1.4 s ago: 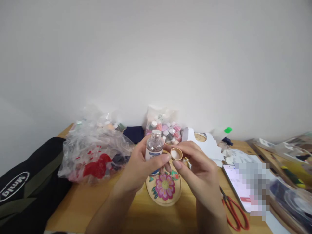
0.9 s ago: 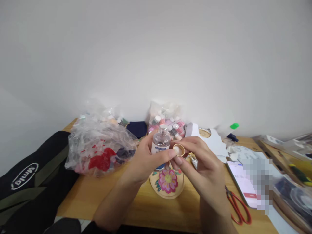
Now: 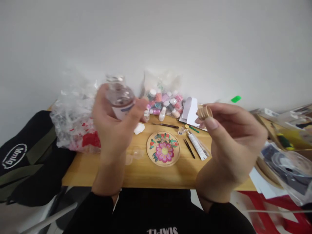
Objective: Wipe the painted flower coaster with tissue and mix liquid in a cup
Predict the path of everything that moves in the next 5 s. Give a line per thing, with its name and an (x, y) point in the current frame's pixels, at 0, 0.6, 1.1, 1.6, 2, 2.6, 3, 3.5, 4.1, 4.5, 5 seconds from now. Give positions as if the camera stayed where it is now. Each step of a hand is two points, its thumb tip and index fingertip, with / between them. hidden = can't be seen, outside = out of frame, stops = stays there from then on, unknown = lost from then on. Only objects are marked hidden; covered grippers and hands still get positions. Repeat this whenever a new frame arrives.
clear bottle with blue and white label: (122, 103) (68, 99) (72, 97) (109, 115) (123, 114) (130, 121) (130, 113) (145, 117) (149, 114) (157, 109) (161, 108)
gold screw cap: (204, 113) (157, 132) (142, 138) hidden hidden hidden hidden hidden hidden hidden hidden
left hand: (148, 95)/(132, 96) (101, 89)/(81, 86) (64, 76)/(87, 91) (90, 97)/(124, 97) (137, 135)/(136, 93) (154, 140)/(143, 99) (145, 129)/(139, 99) (139, 96)/(151, 101) (140, 94)/(155, 102) (189, 151)/(155, 88) (197, 148)/(163, 83)
right hand: (201, 117)/(206, 107) (143, 136)/(143, 136) (144, 134)/(143, 131) (125, 104)/(114, 62) (132, 113)/(119, 88) (145, 103)/(127, 89) (153, 106)/(146, 83) (160, 132)/(157, 112) (160, 131)/(161, 104) (155, 127)/(156, 104) (152, 127)/(152, 105)

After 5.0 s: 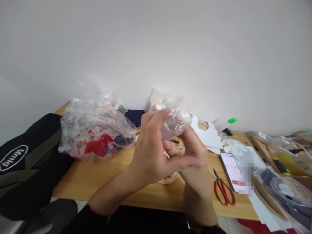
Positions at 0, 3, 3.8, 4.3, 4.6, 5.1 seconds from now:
clear bottle with blue and white label: (173, 126) (182, 186) (250, 148) hidden hidden (226, 168)

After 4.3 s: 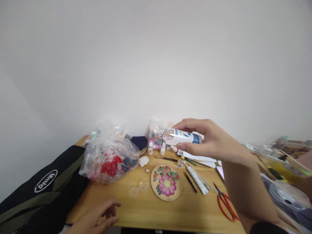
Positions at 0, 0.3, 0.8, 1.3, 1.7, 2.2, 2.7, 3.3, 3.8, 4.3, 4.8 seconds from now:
clear bottle with blue and white label: (179, 138) (177, 139) (174, 141) (174, 142) (160, 159) (161, 158) (165, 158) (168, 157) (163, 151) (155, 158) (153, 157)
left hand: (117, 216)/(121, 208) (117, 215)/(121, 207) (116, 215)/(119, 208) (119, 210)/(122, 204) (139, 163)/(140, 141) (166, 158)/(164, 143) (165, 157)/(162, 147) (164, 159)/(167, 154) (160, 146)/(163, 144) (137, 171)/(138, 173) (141, 181)/(142, 179)
right hand: (176, 145)/(171, 138) (175, 148)/(168, 143) (172, 149)/(167, 143) (175, 150)/(168, 141) (167, 165)/(162, 156) (168, 167)/(162, 156) (166, 173)/(165, 154) (168, 172)/(168, 152) (161, 161)/(162, 149) (152, 161)/(155, 156) (151, 161)/(152, 153)

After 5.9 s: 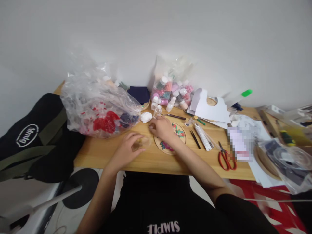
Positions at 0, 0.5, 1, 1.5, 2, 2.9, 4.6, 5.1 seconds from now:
gold screw cap: (152, 127) (159, 107) stops
small white spray bottle: (171, 104) (171, 104) (171, 104) (171, 104) (174, 104) (163, 139) hidden hidden
small clear plastic cup: (142, 142) (142, 143) (143, 143) (143, 142) (141, 138) (139, 134) stops
left hand: (143, 147)/(145, 138) (144, 146)/(145, 139) (144, 147)/(144, 137) (145, 148)/(145, 135) (143, 141)/(146, 135) (176, 146)/(176, 137) unknown
right hand: (153, 127)/(150, 127) (165, 111)/(164, 109) (160, 109)/(158, 110) (176, 100)/(175, 95) (175, 100)/(177, 102) (162, 140)/(166, 138) unknown

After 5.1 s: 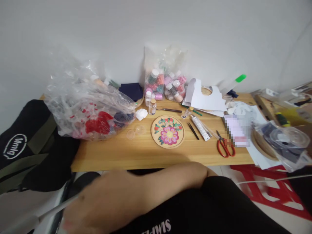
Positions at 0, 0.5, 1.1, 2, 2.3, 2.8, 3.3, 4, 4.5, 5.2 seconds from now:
small white spray bottle: hidden (83, 206) (108, 156) (174, 139) (192, 136) (201, 136) (199, 132) (196, 132) (203, 132) (212, 135)
round painted flower coaster: (168, 131) (168, 131) (168, 131) (168, 131) (168, 131) (168, 131) (168, 131) (170, 131) (173, 130) (175, 135)
right hand: (66, 227)/(81, 218) (121, 161)/(121, 159) (159, 102)/(162, 98) (176, 142)/(171, 139) (193, 138)/(188, 130) (206, 135)/(191, 133) (206, 120)/(194, 132) (203, 123)/(192, 129) (214, 124)/(197, 131) (231, 127)/(209, 134)

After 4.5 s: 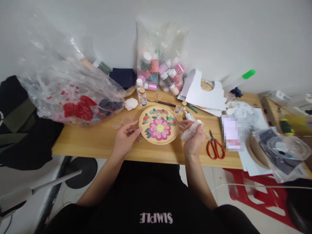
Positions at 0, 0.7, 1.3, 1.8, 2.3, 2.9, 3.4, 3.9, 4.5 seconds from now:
small white spray bottle: (191, 131) (199, 135) (198, 141) (198, 146) (188, 140) (186, 136) hidden hidden hidden
round painted flower coaster: (158, 125) (159, 130) (158, 131) (156, 129) (153, 128) (154, 129) stops
left hand: (145, 128)/(140, 122) (144, 139)/(140, 129) (142, 141)/(138, 129) (141, 139)/(136, 128) (140, 138)/(134, 127) (140, 139)/(135, 128) (143, 140)/(138, 130) stops
right hand: (203, 124)/(186, 129) (220, 129)/(196, 134) (218, 128)/(194, 144) (217, 134)/(192, 150) (203, 130)/(186, 142) (183, 125)/(185, 144) (151, 119)/(169, 132) (144, 119)/(158, 130) (144, 117)/(162, 129)

